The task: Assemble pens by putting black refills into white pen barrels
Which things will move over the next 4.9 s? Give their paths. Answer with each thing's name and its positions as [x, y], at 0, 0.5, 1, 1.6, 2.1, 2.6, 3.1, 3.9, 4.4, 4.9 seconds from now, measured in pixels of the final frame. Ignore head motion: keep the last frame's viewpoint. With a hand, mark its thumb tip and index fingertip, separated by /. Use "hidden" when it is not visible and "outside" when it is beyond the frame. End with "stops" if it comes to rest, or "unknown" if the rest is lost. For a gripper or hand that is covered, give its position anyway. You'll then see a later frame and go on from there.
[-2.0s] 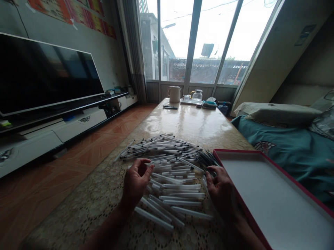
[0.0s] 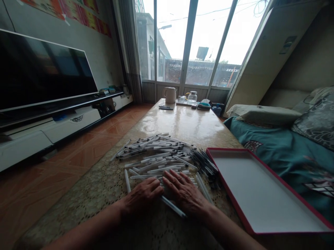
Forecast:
bunch of white pen barrels: [163, 181] [161, 166] [163, 169] [167, 170] stops
white pen barrel: [171, 205] [174, 183] [171, 189] [171, 195] [172, 207] [196, 175] [178, 181] [164, 181] stops
left hand: [160, 191]/[161, 196] [164, 176]/[166, 179] [159, 178]/[161, 182] [167, 195]/[165, 194] [167, 204]/[161, 207] [158, 179]/[152, 190] [165, 181]/[164, 174] [160, 175]/[162, 178] stops
right hand: [172, 195]/[162, 180] [176, 181]/[165, 167] [179, 181]/[171, 167] [177, 200]/[179, 205] [175, 205]/[181, 215] [192, 177]/[193, 184] [180, 185]/[180, 193] [180, 184]/[184, 197] stops

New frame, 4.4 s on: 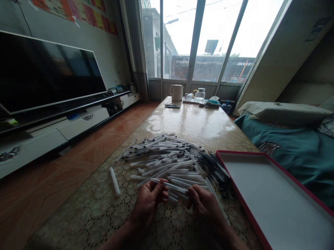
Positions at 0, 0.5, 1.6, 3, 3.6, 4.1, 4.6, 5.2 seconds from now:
white pen barrel: [169, 185] [169, 185] [169, 185] [151, 173] [159, 181] [145, 211] stops
left hand: [165, 181]/[166, 182] [166, 181]/[166, 182] [166, 180]/[167, 181] [149, 173]/[148, 171] [157, 175]/[146, 164] [139, 165]/[143, 161] [135, 172]/[136, 173] [128, 163]/[129, 163]
right hand: [189, 190]/[189, 202] [188, 191]/[190, 203] [188, 191]/[189, 203] [213, 175]/[214, 179] [210, 177]/[208, 174] [208, 179]/[204, 177] [206, 181]/[202, 179] [206, 181]/[201, 180]

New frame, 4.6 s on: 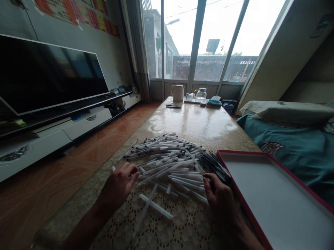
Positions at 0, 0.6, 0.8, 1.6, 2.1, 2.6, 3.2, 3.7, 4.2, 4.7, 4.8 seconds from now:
white pen barrel: hidden [134, 157] [163, 183] [160, 182] [181, 202] [183, 209] [180, 204] [184, 204] [188, 206] [186, 199] [185, 197]
left hand: [136, 170]/[137, 172] [129, 161]/[130, 162] [143, 189]/[144, 192] [152, 190]/[153, 184] [182, 206]/[179, 206] [183, 213]/[176, 214] [181, 203]/[170, 215] [181, 205]/[173, 211] [178, 204]/[172, 209] [177, 194]/[166, 205] [178, 192]/[164, 202]
right hand: [206, 179]/[203, 178] [205, 180]/[202, 179] [205, 180]/[201, 180] [205, 181]/[200, 180] [184, 208]/[187, 207] [183, 214]/[191, 222] [182, 208]/[185, 213] [186, 207]/[188, 217] [195, 210]/[202, 227] [191, 204]/[196, 212] [189, 203]/[194, 210]

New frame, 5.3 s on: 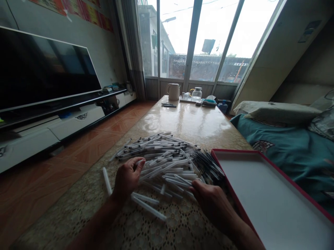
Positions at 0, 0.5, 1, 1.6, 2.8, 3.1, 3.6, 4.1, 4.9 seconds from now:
white pen barrel: [188, 183] [181, 183] [169, 181] [167, 182] [168, 183] [168, 183] [168, 183] [168, 184] [147, 170]
left hand: [147, 162]/[145, 161] [173, 189]/[173, 180] [165, 180]/[166, 178] [164, 181]/[164, 180] [165, 181]/[166, 180] [165, 181]/[165, 180] [164, 181]/[165, 180] [164, 182]/[166, 180] [145, 169]/[144, 167]
right hand: [192, 187]/[196, 196] [186, 194]/[188, 204] [190, 186]/[191, 202] [186, 190]/[188, 198] [188, 188]/[187, 201] [188, 188]/[186, 198] [189, 187]/[187, 201] [188, 189]/[181, 190] [214, 177]/[215, 179]

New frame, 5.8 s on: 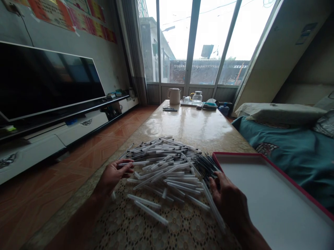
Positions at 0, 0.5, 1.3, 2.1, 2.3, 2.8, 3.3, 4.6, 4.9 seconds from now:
white pen barrel: hidden hidden [159, 152] [176, 173] [180, 193] [179, 202] [179, 206] [183, 194] [173, 182]
left hand: [135, 163]/[133, 162] [149, 165]/[148, 162] [156, 155]/[159, 156] [171, 175]/[172, 178] [176, 201]/[178, 205] [173, 202]/[172, 205] [178, 205]/[171, 217] [186, 196]/[187, 193] [167, 178]/[167, 178]
right hand: [212, 179]/[213, 175] [209, 181]/[209, 176] [209, 182]/[207, 178] [197, 188]/[195, 177] [188, 200]/[188, 207] [187, 208]/[188, 215] [181, 212]/[186, 216] [187, 200]/[188, 207] [195, 187]/[196, 205]

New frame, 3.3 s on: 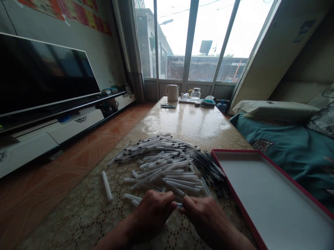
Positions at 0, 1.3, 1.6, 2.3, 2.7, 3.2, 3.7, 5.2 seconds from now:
white pen barrel: [179, 205] [183, 193] [173, 180] stops
left hand: [178, 204]/[171, 216] [186, 195]/[187, 192] [166, 177]/[166, 176] [166, 179]/[165, 180] stops
right hand: [180, 210]/[186, 215] [187, 199]/[188, 205] [196, 186]/[196, 203] [190, 192]/[188, 193] [191, 189]/[193, 198] [191, 190]/[191, 196] [193, 188]/[193, 201] [195, 186]/[192, 186]

